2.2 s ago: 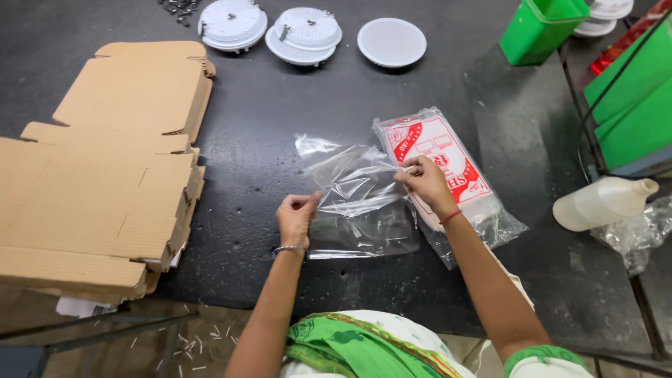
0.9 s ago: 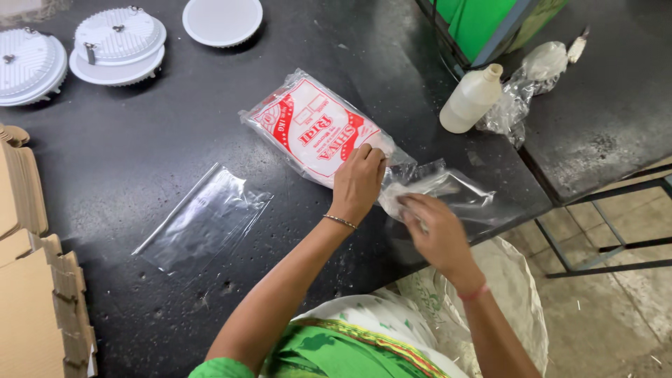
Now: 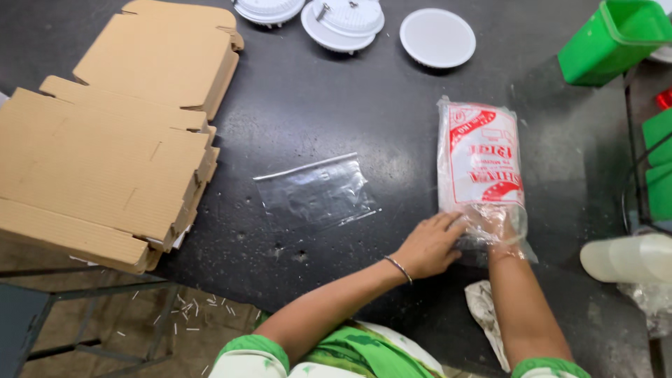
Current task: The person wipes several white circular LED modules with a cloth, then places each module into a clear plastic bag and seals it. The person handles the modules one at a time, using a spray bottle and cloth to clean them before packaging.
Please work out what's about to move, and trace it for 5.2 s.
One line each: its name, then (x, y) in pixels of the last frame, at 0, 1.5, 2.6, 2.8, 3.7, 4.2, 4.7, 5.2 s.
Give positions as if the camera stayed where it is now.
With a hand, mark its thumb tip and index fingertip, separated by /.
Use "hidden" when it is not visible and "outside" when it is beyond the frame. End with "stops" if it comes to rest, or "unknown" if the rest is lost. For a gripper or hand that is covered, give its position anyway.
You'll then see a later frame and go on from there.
clear plastic bag: (317, 195) (303, 148) (302, 213) (293, 185) outside hidden hidden hidden
red and white pack of plastic bags: (483, 173) (478, 173) (478, 173) (478, 173) (467, 164) (460, 174) (455, 183) (487, 165)
left hand: (459, 255)/(470, 221) (212, 133)/(219, 136) (250, 168)/(258, 163) (289, 223)/(297, 217) (488, 250)/(502, 235) (500, 258)/(507, 255) (451, 191)/(446, 171) (464, 167)/(471, 139)
right hand: (470, 190)/(476, 182) (349, 175)/(342, 175) (335, 245)/(359, 244) (326, 260)/(316, 236) (538, 375)/(560, 354) (454, 204)/(456, 193) (440, 201)/(443, 186) (526, 320)/(525, 300)

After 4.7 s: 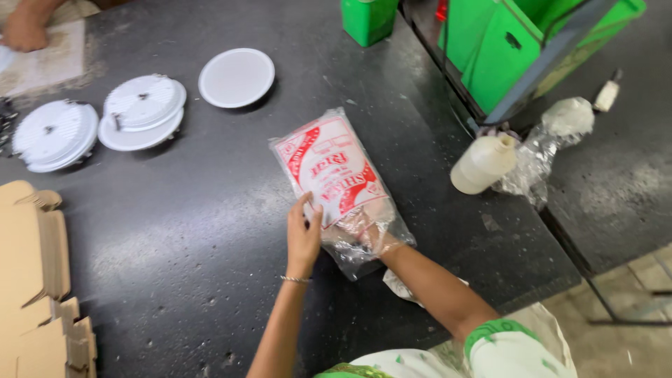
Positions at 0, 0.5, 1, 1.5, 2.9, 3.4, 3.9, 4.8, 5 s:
red and white pack of plastic bags: (338, 187) (349, 157) (361, 160) stops
off-white cloth: (399, 286) (408, 286) (401, 258) (480, 143) (429, 196) (440, 196) stops
translucent plastic bottle: (483, 164) (483, 164) (483, 164) (472, 170) (455, 164) stops
white circular LED module: (141, 127) (141, 127) (141, 127) (141, 127) (141, 127) (141, 127) (159, 132) (225, 334) (223, 339)
white circular LED module: (145, 102) (145, 102) (145, 102) (145, 102) (145, 102) (145, 102) (160, 113) (271, 271) (272, 220)
left hand: (318, 210)/(306, 195) (328, 175)/(317, 150) (321, 211)/(309, 183) (234, 319)/(220, 308) (263, 315)/(260, 303) (147, 143)/(111, 154) (120, 123)/(100, 137) (167, 350)/(175, 332) (158, 346)/(171, 330)
right hand: (331, 214)/(325, 199) (433, 280)/(423, 264) (433, 272)/(419, 255) (495, 160)/(488, 140) (421, 203)/(420, 188) (405, 200)/(407, 192) (362, 218)/(364, 209) (287, 272)/(291, 255) (276, 258)/(281, 236)

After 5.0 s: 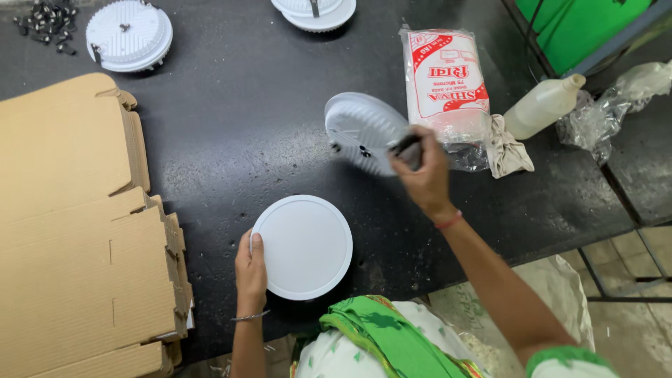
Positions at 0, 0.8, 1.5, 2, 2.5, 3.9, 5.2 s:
off-white cloth: (507, 149) (507, 149) (563, 63) (543, 70) (551, 169) (280, 187) (276, 166)
translucent plastic bottle: (542, 107) (542, 107) (542, 107) (548, 105) (594, 138) (556, 147) (556, 147)
white circular LED module: (301, 247) (266, 231) (277, 229) (277, 229) (277, 229) (286, 222) (288, 222)
white circular LED module: (370, 133) (396, 207) stops
left hand: (257, 237)/(261, 229) (229, 225)/(218, 220) (275, 248)/(261, 251) (295, 279)/(288, 276) (261, 262)/(262, 259) (256, 258)/(239, 233) (253, 258)/(237, 233)
right hand: (389, 160)/(400, 138) (491, 182)/(488, 166) (607, 77)/(609, 65) (582, 65)/(591, 64) (601, 149)/(589, 143) (285, 215)/(254, 203) (268, 185)/(265, 183)

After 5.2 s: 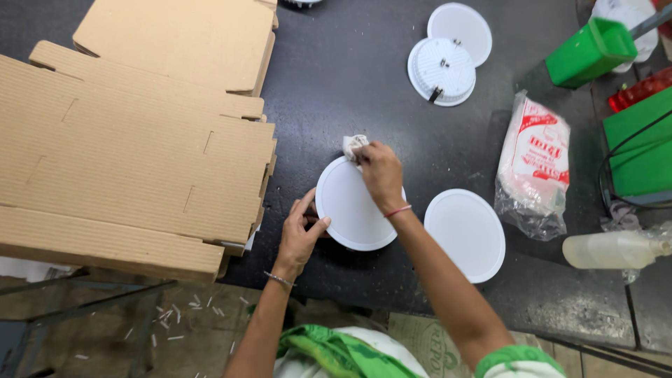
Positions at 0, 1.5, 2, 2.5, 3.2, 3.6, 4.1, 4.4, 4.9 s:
off-white cloth: (356, 148) (374, 160) (342, 252) (460, 263) (489, 226) (479, 170) (438, 202) (463, 250) (512, 213)
white circular LED module: (360, 203) (357, 204) (354, 204) (346, 141) stops
white circular LED module: (464, 235) (464, 235) (464, 235) (464, 235) (474, 220) stops
left hand: (332, 219)/(322, 189) (325, 217)/(320, 193) (321, 212)/(318, 191) (403, 232)/(396, 209) (432, 234)/(427, 210) (436, 240)/(431, 214) (427, 232)/(426, 213) (430, 228)/(427, 210) (433, 229)/(430, 210)
right hand: (367, 161)/(365, 158) (380, 184)/(369, 175) (355, 270)/(346, 255) (461, 280)/(459, 264) (485, 247)/(479, 230) (479, 192)/(471, 178) (447, 226)/(438, 210) (476, 271)/(466, 254) (514, 231)/(507, 217)

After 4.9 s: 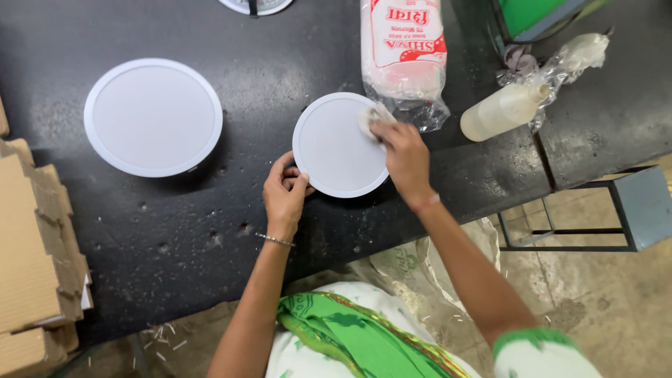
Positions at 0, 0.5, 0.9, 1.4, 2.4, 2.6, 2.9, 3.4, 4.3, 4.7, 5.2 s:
off-white cloth: (375, 122) (359, 203) (373, 188) (355, 162) (431, 159) (418, 165) (378, 174) (328, 104) (381, 158) (377, 186) (362, 187)
white circular LED module: (343, 145) (329, 155) (229, 227) (194, 234) stops
white circular LED module: (255, 4) (255, 4) (255, 4) (255, 4) (341, 161) (342, 171) (342, 168) (341, 169) (340, 170) (342, 168) (292, 92)
left hand: (306, 175)/(298, 154) (283, 176)/(276, 153) (157, 233)/(157, 210) (231, 22)/outside (334, 199)/(355, 179) (314, 229)/(297, 193) (321, 214)/(297, 187) (319, 212)/(296, 184) (316, 208)/(291, 183) (314, 205)/(291, 180) (284, 137)/(257, 126)
right hand: (385, 141)/(370, 129) (380, 214)/(365, 201) (388, 194)/(376, 182) (371, 171)/(362, 161) (438, 161)/(436, 146) (424, 162)/(422, 150) (392, 191)/(378, 178) (346, 134)/(335, 126) (392, 177)/(373, 166) (391, 204)/(372, 191) (381, 202)/(367, 189)

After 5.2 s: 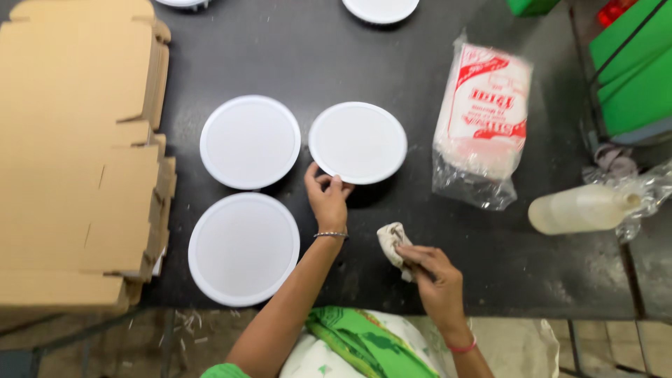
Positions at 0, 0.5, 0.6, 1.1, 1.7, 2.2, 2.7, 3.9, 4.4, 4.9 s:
off-white cloth: (395, 245) (420, 228) (423, 229) (419, 226) (430, 244) (331, 176) (356, 157) (407, 242) (422, 215) hidden
white circular LED module: (357, 142) (332, 78) stops
white circular LED module: (380, 6) (380, 6) (380, 6) (401, 16) (380, 193) (378, 208) (380, 208) (435, 241) (455, 225) (455, 225)
left hand: (339, 179)/(319, 163) (412, 36)/(415, 43) (402, 5)/(410, 18) (407, 30)/(406, 42) (363, 220)/(363, 225) (346, 242)/(341, 237) (340, 239)/(334, 229) (375, 248)/(371, 231) (208, 6)/(198, 7) outside
right hand: (411, 265)/(399, 248) (433, 241)/(428, 228) (434, 240)/(430, 228) (432, 246)/(428, 230) (444, 265)/(439, 245) (354, 198)/(339, 187) (366, 191)/(355, 177) (421, 258)/(415, 240) (424, 219)/(422, 206) unknown

